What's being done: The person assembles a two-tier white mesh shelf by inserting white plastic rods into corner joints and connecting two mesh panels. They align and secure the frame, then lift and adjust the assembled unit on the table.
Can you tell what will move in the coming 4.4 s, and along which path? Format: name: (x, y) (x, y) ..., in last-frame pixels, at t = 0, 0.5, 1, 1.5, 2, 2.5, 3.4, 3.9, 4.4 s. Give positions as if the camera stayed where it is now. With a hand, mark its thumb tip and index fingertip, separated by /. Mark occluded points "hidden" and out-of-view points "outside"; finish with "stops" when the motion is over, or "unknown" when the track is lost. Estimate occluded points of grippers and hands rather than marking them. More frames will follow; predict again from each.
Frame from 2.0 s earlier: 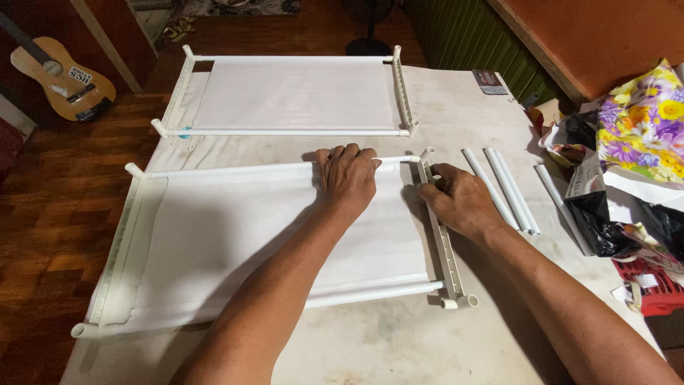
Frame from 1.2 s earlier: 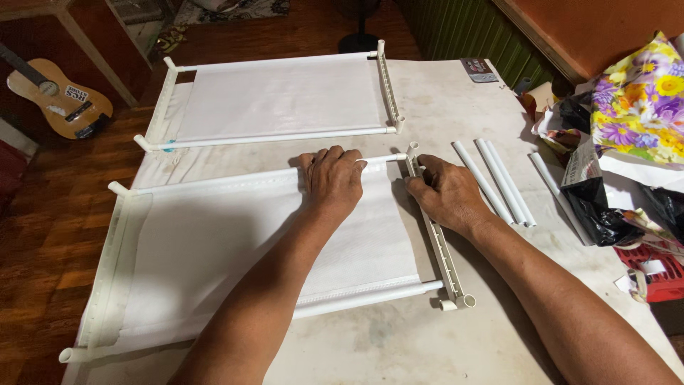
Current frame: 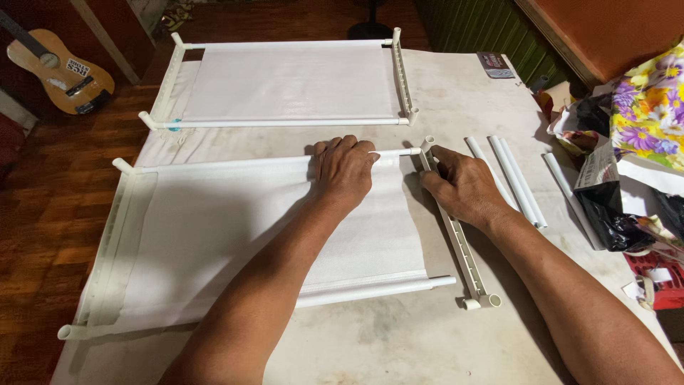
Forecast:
white mesh shelf panel with rods: (262, 235) (261, 237) (261, 237) (260, 237) (258, 239) (260, 237) (274, 236) (278, 240) (271, 241)
cream plastic side bracket: (453, 227) (454, 228) (450, 228) (448, 228) (449, 228) (445, 225) (445, 222) (442, 219) (438, 219)
left hand: (373, 158)/(371, 161) (374, 156)/(372, 162) (373, 160)/(372, 162) (373, 160)/(372, 161) (372, 159)/(369, 171) (378, 156)/(375, 139) (429, 211)/(441, 208) (457, 293)/(453, 273) (448, 302)/(448, 279)
right hand: (429, 177)/(434, 163) (429, 181)/(430, 170) (423, 180)/(426, 181) (422, 182)/(428, 186) (420, 180)/(427, 163) (418, 178)/(435, 156) (422, 179)/(434, 165) (421, 182)/(433, 178) (424, 181)/(432, 173)

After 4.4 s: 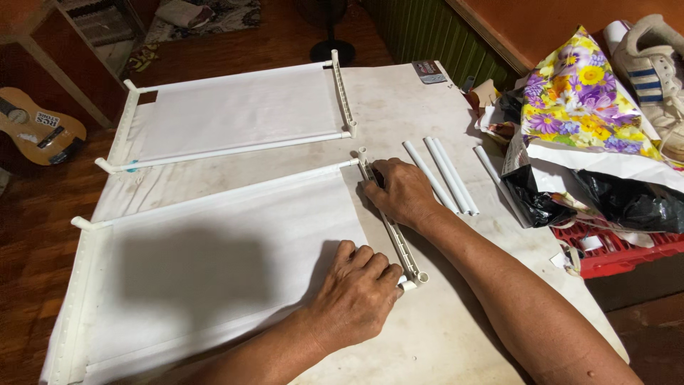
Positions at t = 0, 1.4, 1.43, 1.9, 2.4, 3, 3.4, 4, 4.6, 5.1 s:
white mesh shelf panel with rods: (227, 260) (227, 259) (227, 259) (228, 259) (228, 258) (229, 257) (228, 257) (221, 258) (231, 231) (237, 221)
cream plastic side bracket: (386, 218) (386, 222) (386, 222) (386, 222) (387, 222) (386, 221) (385, 220) (381, 213) (381, 206) (383, 201)
left hand: (396, 293)/(395, 272) (403, 300)/(398, 278) (403, 300)/(398, 278) (403, 302)/(397, 276) (404, 302)/(398, 281) (401, 297)/(399, 281) (399, 294)/(398, 280) (394, 291)/(394, 281) (388, 285)/(389, 276) (383, 280)/(383, 269)
right hand: (367, 186)/(376, 177) (362, 186)/(374, 178) (362, 186)/(374, 178) (363, 185)/(375, 180) (364, 185)/(376, 180) (362, 185)/(375, 181) (360, 189)/(378, 188) (372, 231)/(399, 223) (378, 223)/(399, 213) (380, 220)/(399, 213)

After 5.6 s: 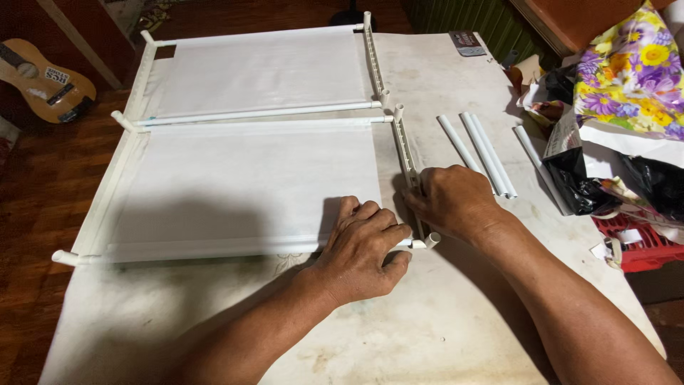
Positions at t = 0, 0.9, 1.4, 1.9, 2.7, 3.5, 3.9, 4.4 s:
left hand: (402, 256)/(407, 237) (395, 246)/(402, 233) (397, 247)/(402, 235) (401, 246)/(405, 235) stops
right hand: (405, 197)/(434, 207) (408, 197)/(429, 197) stops

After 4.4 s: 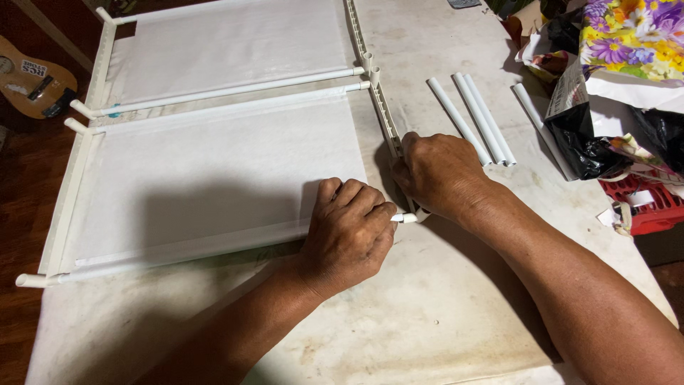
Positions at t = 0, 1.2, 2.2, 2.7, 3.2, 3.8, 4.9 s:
cream plastic side bracket: (392, 141) (393, 140) (391, 138) (390, 142) (396, 141) (394, 132) (387, 121)
left hand: (389, 224)/(392, 212) (390, 225)/(393, 214) (394, 228)/(393, 215) (390, 224)/(391, 213) (383, 231)/(382, 212) (381, 217)/(375, 201) (366, 204)/(364, 188)
right hand: (396, 172)/(417, 168) (393, 172)/(416, 170) (396, 168)/(413, 166) (390, 171)/(419, 178) (397, 180)/(425, 176) (402, 152)/(418, 168) (399, 129)/(388, 156)

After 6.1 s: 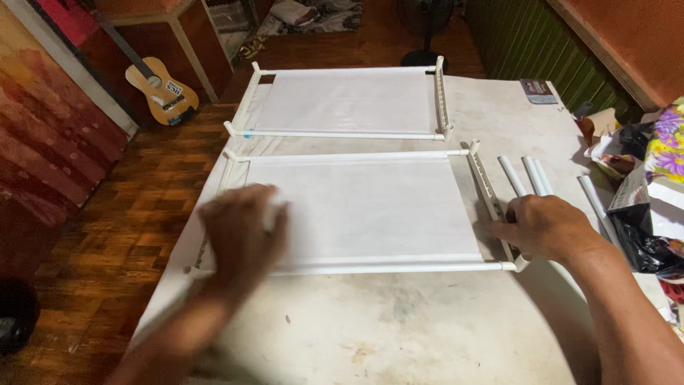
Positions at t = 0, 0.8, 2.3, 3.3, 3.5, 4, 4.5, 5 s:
cream plastic side bracket: (493, 203) (496, 206) (499, 213) (499, 210) (503, 211) (503, 214) (501, 214) (495, 210)
left hand: (285, 204)/(272, 192) (238, 201)/(230, 194) (247, 180)/(235, 172) (250, 173)/(242, 160) (248, 174)/(242, 161) (249, 175)/(243, 162) (251, 175)/(241, 161) (249, 177)/(240, 167)
right hand: (488, 229)/(516, 237) (491, 204)/(501, 196) (487, 188)/(497, 182) (487, 183)/(498, 171) (486, 177)/(500, 175) (488, 183)/(498, 171) (487, 179)/(498, 171) (490, 206)/(509, 209)

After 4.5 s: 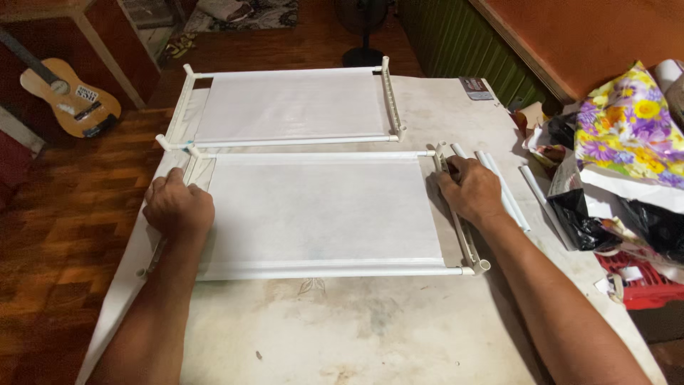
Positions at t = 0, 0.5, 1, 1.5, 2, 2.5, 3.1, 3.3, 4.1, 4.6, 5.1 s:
white mesh shelf panel with rods: (317, 212) (319, 213) (315, 213) (310, 216) (311, 219) (318, 215) (292, 218) (283, 220) (274, 226) stops
cream plastic side bracket: (455, 209) (449, 206) (451, 207) (453, 210) (451, 211) (449, 212) (435, 213) (425, 214) (418, 213) stops
left hand: (192, 189)/(178, 175) (189, 192)/(178, 182) (188, 194)/(174, 183) (187, 195)/(173, 184) (186, 196)/(171, 186) (193, 193)/(172, 175) (337, 229)/(330, 212) (341, 237)/(334, 220) (352, 252)/(346, 229) (380, 284)/(370, 252) (385, 301)/(389, 282)
right hand: (439, 175)/(449, 167) (445, 202)/(462, 203) (448, 189)/(455, 188) (465, 178)/(456, 178) (466, 175)/(459, 182) (442, 194)/(453, 182) (431, 201)/(436, 186) (423, 208)/(428, 186) (471, 190)/(486, 166) (475, 190)/(490, 183) (476, 190)/(489, 182)

